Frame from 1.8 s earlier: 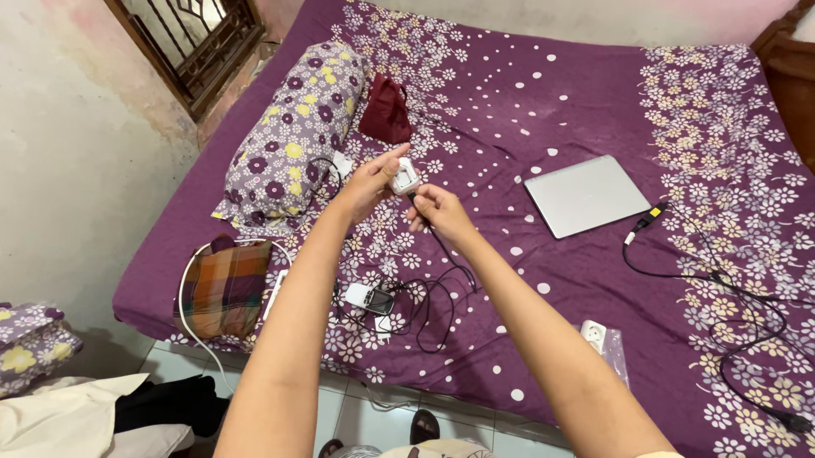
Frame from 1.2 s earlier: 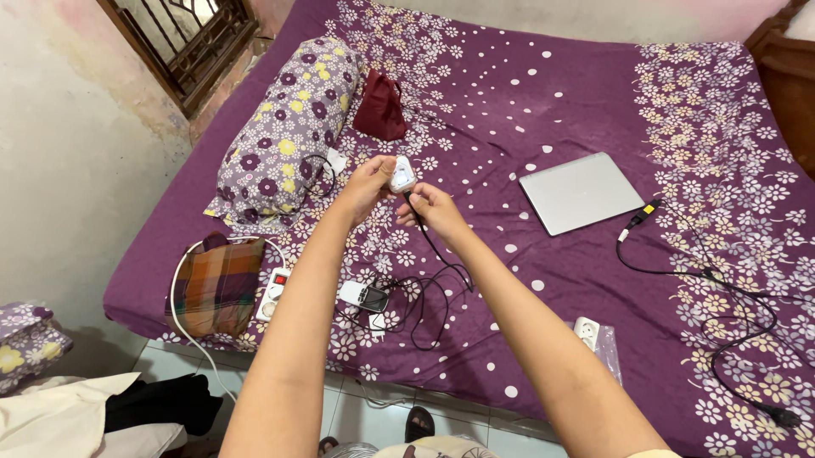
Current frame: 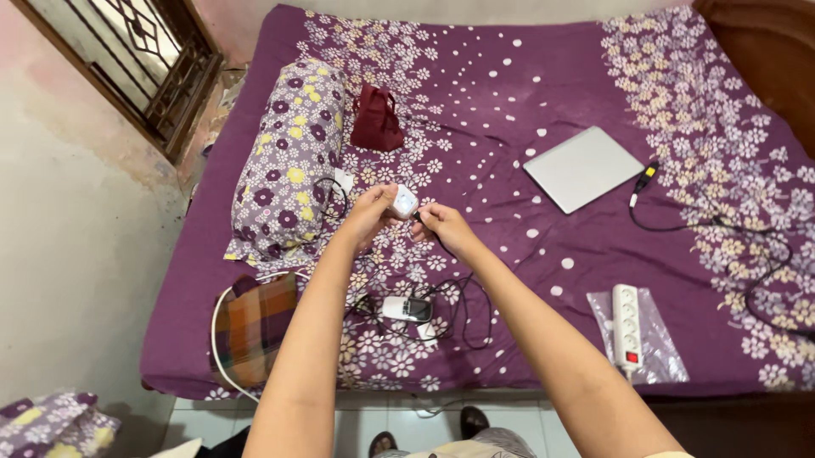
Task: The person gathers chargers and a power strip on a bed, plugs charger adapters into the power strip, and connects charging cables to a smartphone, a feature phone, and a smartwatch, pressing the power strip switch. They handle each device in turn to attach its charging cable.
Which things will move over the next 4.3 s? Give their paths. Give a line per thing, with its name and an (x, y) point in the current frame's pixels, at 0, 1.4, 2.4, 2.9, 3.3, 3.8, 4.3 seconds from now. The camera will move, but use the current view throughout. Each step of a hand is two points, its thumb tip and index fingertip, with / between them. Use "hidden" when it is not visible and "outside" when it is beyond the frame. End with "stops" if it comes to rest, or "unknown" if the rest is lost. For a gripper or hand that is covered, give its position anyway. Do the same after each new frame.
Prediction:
small white square gadget: (402, 202) (362, 258) (353, 237) (361, 194) (351, 141) (332, 280) (333, 277)
long black charging cable: (469, 277) (252, 161) (283, 158) (342, 223) (427, 217) (328, 171) (430, 185)
left hand: (393, 187)/(401, 194) (332, 336)/(320, 328) (334, 361)/(305, 354) (382, 346)/(375, 322) (383, 338)/(383, 322) (382, 338)/(382, 322) (371, 329)/(366, 313)
right hand: (423, 213)/(414, 216) (399, 281)/(393, 285) (384, 265)/(380, 265) (395, 212)/(391, 211) (388, 148)/(384, 145) (361, 293)/(358, 294) (443, 308)/(443, 307)

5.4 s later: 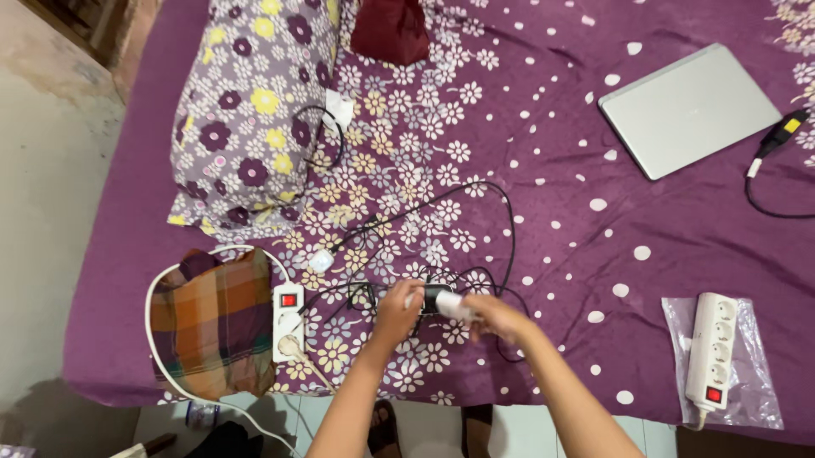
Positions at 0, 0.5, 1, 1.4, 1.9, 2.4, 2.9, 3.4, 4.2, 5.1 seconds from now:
white charger adapter: (453, 305) (482, 161) (407, 48) outside (246, 7) (360, 25) (366, 67) (379, 131) (298, 140) (241, 170)
thick black USB cable: (490, 286) (436, 243) (456, 204) (400, 136) outside outside outside (446, 64) (431, 138) (466, 74)
left hand: (420, 290)/(419, 281) (433, 189)/(440, 187) (407, 90)/(420, 89) outside (269, 44)/(283, 38) (367, 64)/(376, 70) (393, 82)/(390, 73) (383, 120)/(399, 119) (308, 122)/(337, 128) (244, 157)/(282, 162)
right hand: (463, 302)/(458, 312) (495, 160)/(488, 167) (460, 151)/(448, 133) (492, 215)/(492, 217) (600, 58)/(563, 76) (514, 19)/(482, 41) (402, 112)/(409, 103) (409, 150)/(414, 163) (404, 150)/(399, 163) (427, 117)/(428, 136)

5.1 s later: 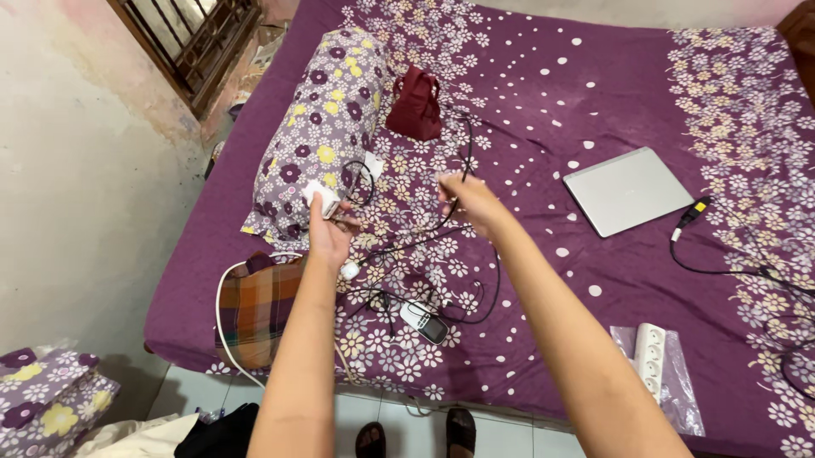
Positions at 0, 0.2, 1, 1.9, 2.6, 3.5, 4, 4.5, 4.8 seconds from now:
white charger adapter: (321, 197) (346, 215) (267, 261) (263, 292) (376, 277) (396, 275) (428, 217) (382, 160) (385, 143)
thick black USB cable: (467, 153) (424, 199) (280, 205) (256, 253) (259, 261) stops
thin black charging cable: (458, 305) (458, 305) (458, 305) (458, 305) (460, 305) (442, 263) (456, 218) (458, 194) (456, 189)
left hand: (315, 192)/(338, 198) (344, 214)/(354, 223) (263, 261)/(274, 255) (265, 291)/(272, 292) (379, 280)/(379, 279) (399, 275)/(398, 273) (424, 213)/(435, 215) (379, 156)/(391, 166) (381, 142)/(387, 147)
right hand: (441, 176)/(440, 189) (407, 220)/(414, 233) (306, 241)/(307, 237) (281, 303)/(285, 279) (435, 317)/(440, 308) (452, 253)/(444, 256) (467, 215)/(457, 220) (498, 230)/(500, 223) (503, 221)/(509, 228)

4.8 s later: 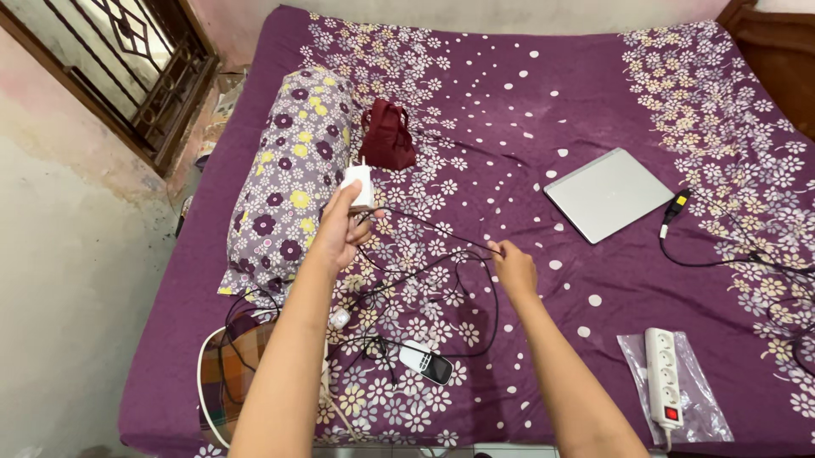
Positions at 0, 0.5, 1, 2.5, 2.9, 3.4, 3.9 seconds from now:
white charger adapter: (358, 187) (375, 220) (385, 221) (360, 184) (283, 190) (341, 205) (389, 208)
thin black charging cable: (439, 229) (445, 243) (420, 255) (399, 268) (377, 267) (403, 263) (488, 271)
left hand: (354, 186)/(361, 190) (371, 215)/(379, 230) (383, 218)/(391, 220) (355, 185)/(368, 188) (275, 187)/(288, 189) (339, 201)/(344, 200) (384, 203)/(397, 205)
right hand: (491, 245)/(497, 251) (518, 235)/(483, 239) (454, 238)/(444, 226) (411, 314)/(417, 312) (449, 326)/(452, 333) (438, 257)/(426, 240) (479, 199)/(474, 193)

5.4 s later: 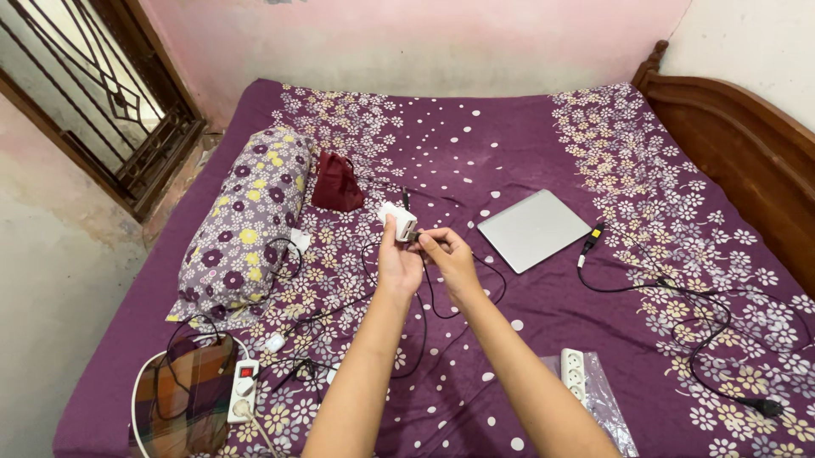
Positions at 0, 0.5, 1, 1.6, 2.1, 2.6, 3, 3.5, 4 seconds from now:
white charger adapter: (399, 221) (386, 231) (379, 233) (349, 234) (328, 247) (327, 273) (361, 282) (448, 291) (563, 334)
thin black charging cable: (490, 274) (501, 250) (492, 250) (454, 263) (415, 269) (359, 323) (382, 339) (417, 377) (471, 381)
left hand: (385, 218)/(404, 217) (375, 225)/(391, 224) (376, 231)/(387, 231) (356, 236)/(365, 239) (337, 248)/(350, 249) (343, 274)/(352, 271) (367, 285)/(382, 282) (378, 314)/(389, 289) (421, 320)/(432, 298)
right hand: (424, 238)/(422, 235) (408, 250)/(414, 242) (398, 256)/(404, 249) (367, 265)/(369, 262) (344, 276)/(349, 258) (361, 291)/(364, 279) (386, 292)/(392, 285) (469, 302)/(471, 291) (558, 343)/(575, 327)

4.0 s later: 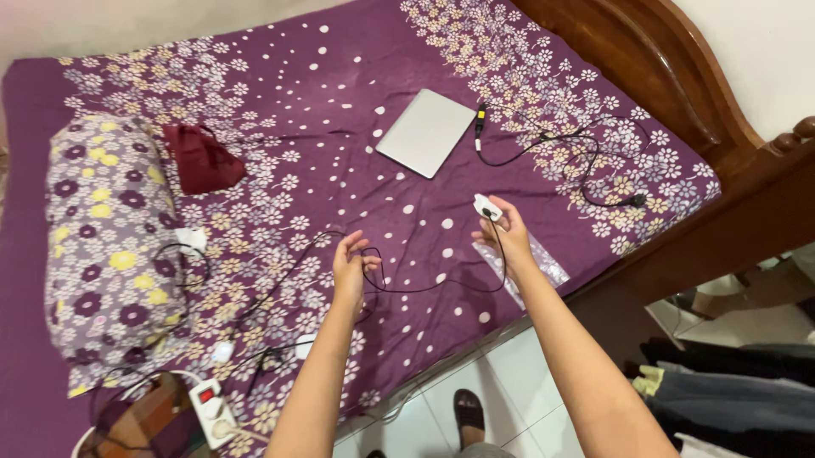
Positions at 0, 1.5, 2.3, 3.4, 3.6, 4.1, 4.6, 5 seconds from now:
white charger adapter: (488, 209) (515, 248) (506, 256) (506, 243) stops
white and black feature phone: (307, 346) (307, 346) (307, 346) (307, 346) (307, 346) (307, 346) (322, 354) (329, 349)
thin black charging cable: (427, 288) (442, 289) (437, 281) (420, 282) (420, 282) (420, 282) (412, 272) (406, 265)
left hand: (358, 258)/(359, 233) (425, 320)/(420, 319) (430, 306)/(425, 309) (415, 322)/(411, 308) (376, 347)/(370, 332) (294, 416)/(287, 403) (360, 373)/(363, 352) (352, 384)/(346, 351)
right hand: (484, 220)/(492, 201) (502, 268)/(515, 260) (490, 275)/(509, 263) (478, 305)/(484, 297) (436, 305)/(434, 300) (400, 309)/(399, 295) (408, 301)/(402, 295) (392, 290)/(388, 282)

